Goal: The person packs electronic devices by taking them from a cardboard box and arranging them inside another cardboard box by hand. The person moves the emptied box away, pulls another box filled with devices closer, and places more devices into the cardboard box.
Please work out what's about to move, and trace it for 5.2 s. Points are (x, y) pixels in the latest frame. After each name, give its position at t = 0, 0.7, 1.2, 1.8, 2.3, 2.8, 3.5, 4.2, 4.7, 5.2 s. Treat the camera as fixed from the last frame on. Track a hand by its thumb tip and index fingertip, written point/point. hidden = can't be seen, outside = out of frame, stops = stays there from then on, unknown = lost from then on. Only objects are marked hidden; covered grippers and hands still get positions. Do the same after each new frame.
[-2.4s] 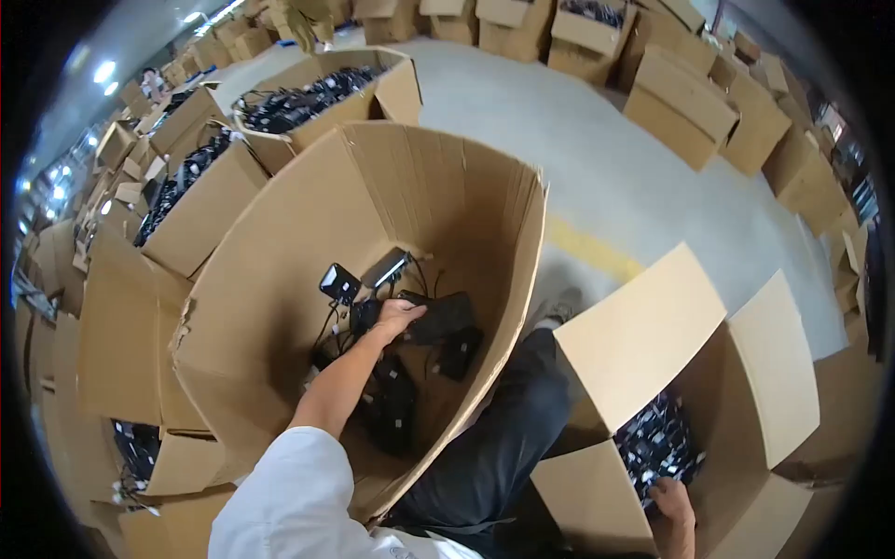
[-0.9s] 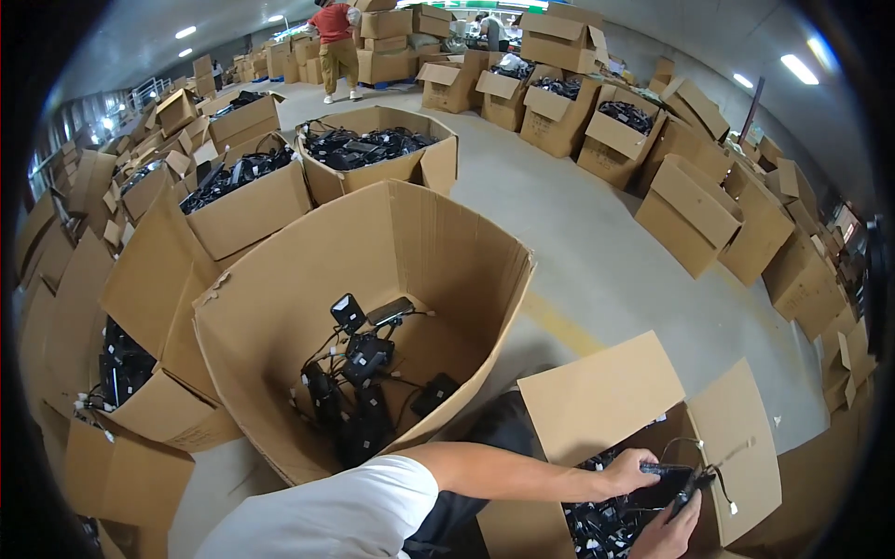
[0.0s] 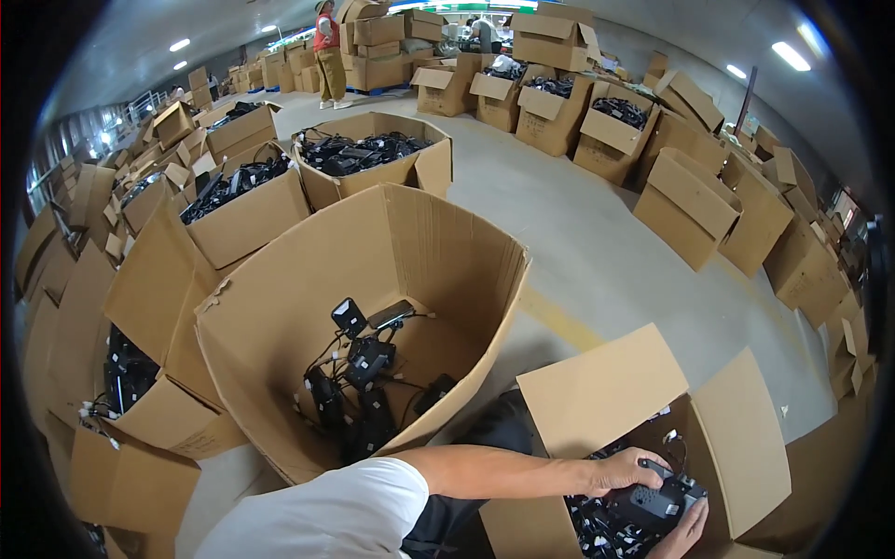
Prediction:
black device with cables: (654, 502) (680, 479) (651, 485) (559, 523) (574, 510) (603, 499) hidden hidden hidden hidden
left hand: (663, 476)/(672, 475) (679, 470)/(682, 454) (666, 452)/(654, 446) (654, 463)/(648, 454) (654, 458)/(649, 450) (646, 454)/(641, 446) (650, 467)/(645, 457) (703, 350)/(689, 366) (561, 218)/(558, 231) (384, 419)/(366, 414)
right hand: (703, 495)/(704, 490) (708, 503)/(702, 491) (660, 500)/(666, 496) (542, 526)/(562, 519) (558, 508)/(582, 503) (616, 504)/(606, 505) (534, 492)/(539, 493) (566, 498)/(566, 496) (567, 501)/(568, 506) (561, 495)/(566, 504)

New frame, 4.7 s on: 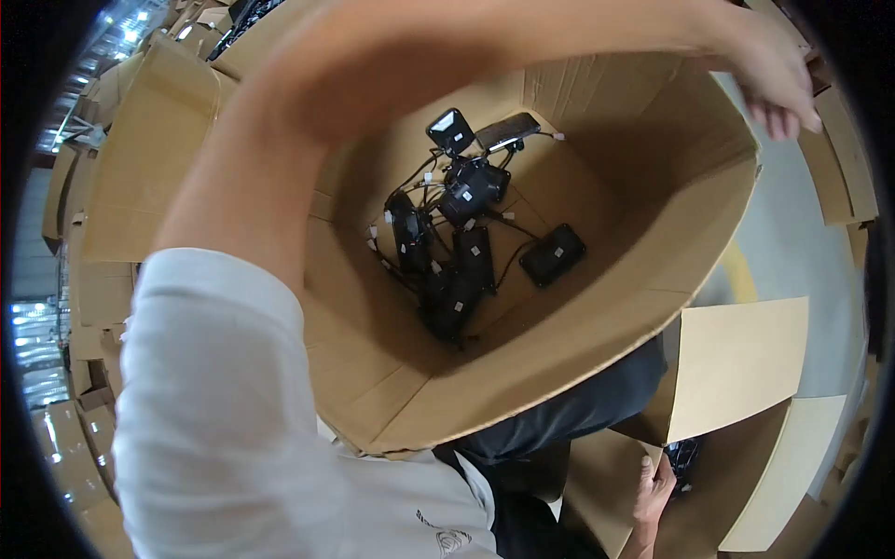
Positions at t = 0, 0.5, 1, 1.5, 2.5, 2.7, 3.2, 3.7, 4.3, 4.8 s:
black device with cables: (474, 259) (465, 255) (480, 282) (525, 319) (760, 531) (744, 519) (744, 487) (787, 418) (702, 515) (709, 508)
black device with cables: (450, 303) (450, 303) (458, 317) (526, 361) hidden (757, 540) (741, 518) (753, 496) (727, 522) hidden
left hand: (814, 131)/(794, 134) (469, 265)/(447, 253) (477, 275)/(463, 268) (528, 295)/(529, 278) unknown
right hand: (648, 456)/(644, 452) (648, 451)/(643, 451) (643, 452)/(642, 448) (634, 441)/(639, 435) unknown

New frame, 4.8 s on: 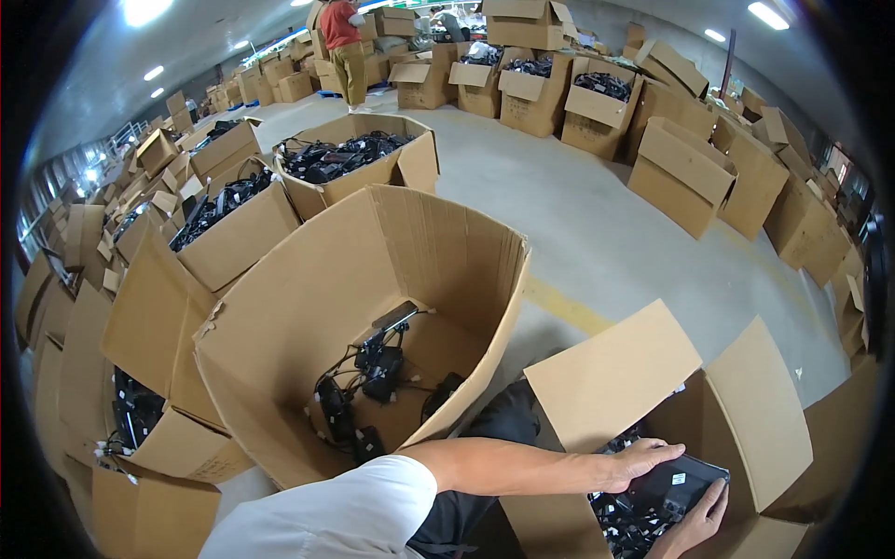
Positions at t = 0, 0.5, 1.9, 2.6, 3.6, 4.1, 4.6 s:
black device with cables: (677, 489) (695, 498) hidden hidden hidden hidden hidden
black device with cables: (336, 409) (336, 409) hidden hidden (332, 393) (357, 361) (400, 359)
left hand: (685, 442)/(679, 461) (676, 503)/(686, 478) (657, 452)/(677, 430) (667, 466)/(667, 456) (351, 428)/(359, 423) (346, 379)/(362, 375) (400, 346)/(421, 328)
right hand: (723, 478)/(725, 476) (741, 490)/(733, 482) (586, 550)/(576, 548) outside/(577, 544) (568, 498)/(578, 497) (563, 496)/(577, 490) (425, 388)/(506, 340)

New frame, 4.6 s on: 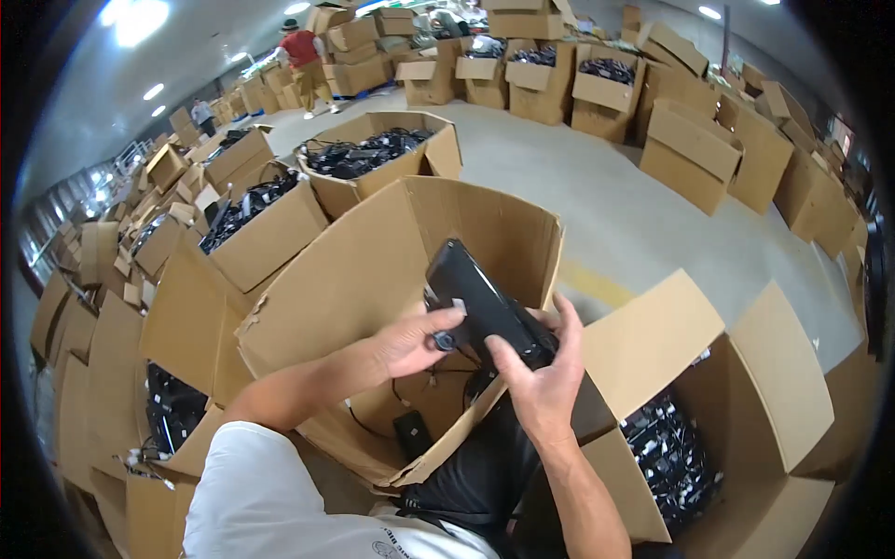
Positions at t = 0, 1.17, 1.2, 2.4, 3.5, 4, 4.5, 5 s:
black device with cables: (482, 307) (764, 356) (769, 362) (698, 422) (733, 424) (705, 486) (688, 476) (692, 472)
left hand: (458, 312)/(473, 297) (766, 324)/(759, 306) (779, 340)/(771, 310) (707, 395)/(687, 418) (692, 398)/(710, 371) (704, 430)/(735, 396) (680, 439)/(715, 409) (672, 451)/(700, 421)
right hand: (489, 346)/(555, 299) (803, 375)/(808, 354) (811, 380)/(810, 358) (733, 433)/(726, 435) (750, 461)/(744, 467) outside (624, 552)/(646, 545) (649, 538)/(657, 539)

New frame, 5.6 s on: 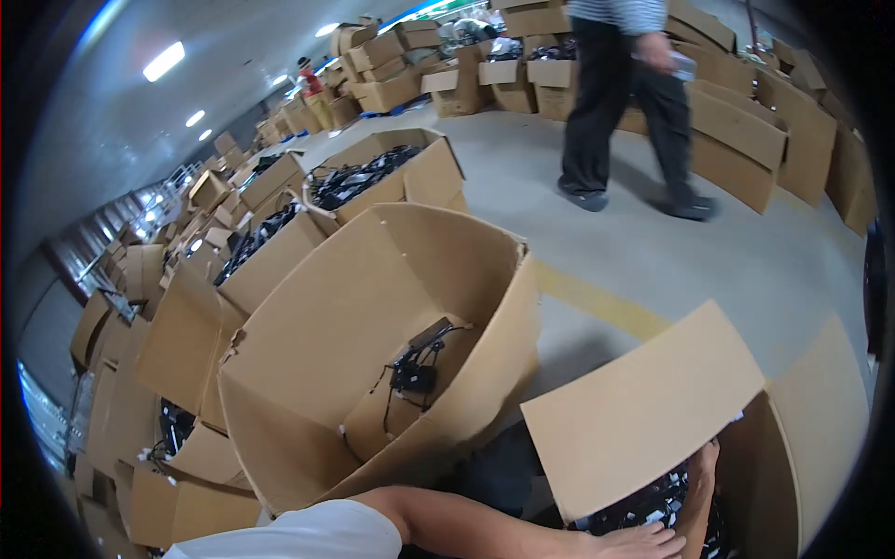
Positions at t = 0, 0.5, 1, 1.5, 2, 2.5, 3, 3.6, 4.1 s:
right hand: (701, 427)/(698, 421) (633, 480)/(642, 470) (640, 538)/(650, 531) (641, 508)/(645, 511) (639, 498)/(643, 500) stops

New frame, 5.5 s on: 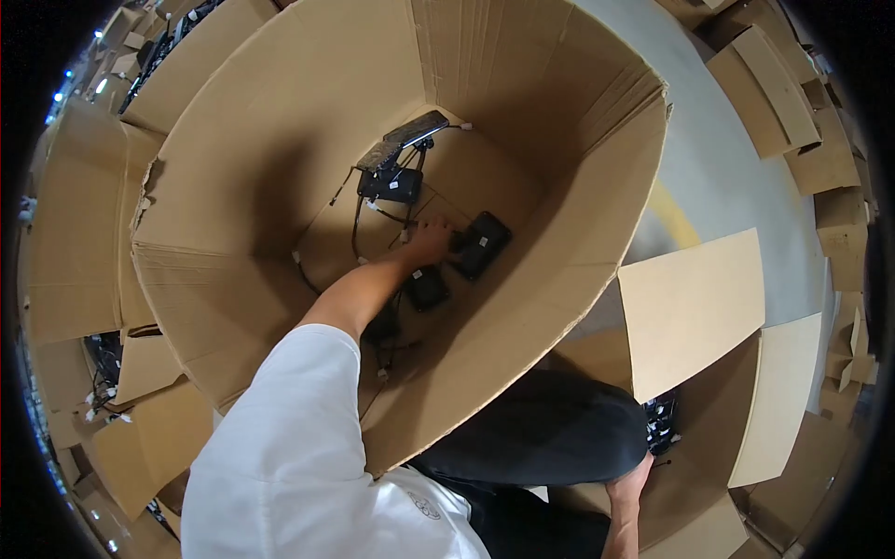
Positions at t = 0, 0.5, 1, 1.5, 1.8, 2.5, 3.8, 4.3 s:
black device with cables: (480, 245) (480, 245) (480, 245) (499, 129) (749, 460) (656, 494) (708, 445) (710, 443)
black device with cables: (425, 285) (425, 285) (396, 345) (400, 115) hidden (738, 508) hidden hidden
left hand: (459, 255)/(448, 229) (456, 282)/(452, 269) (418, 299)/(414, 289) (543, 39)/(503, 60) (842, 436)/(829, 383) (713, 516)/(694, 491) (768, 425)/(713, 424) (762, 438)/(722, 424)
right hand: (610, 447)/(617, 431) (613, 454)/(632, 436) (604, 443)/(619, 418) (610, 432)/(623, 420) (754, 439)/(735, 389) (737, 487)/(731, 485) (674, 448)/(672, 444) (734, 475)/(737, 449)

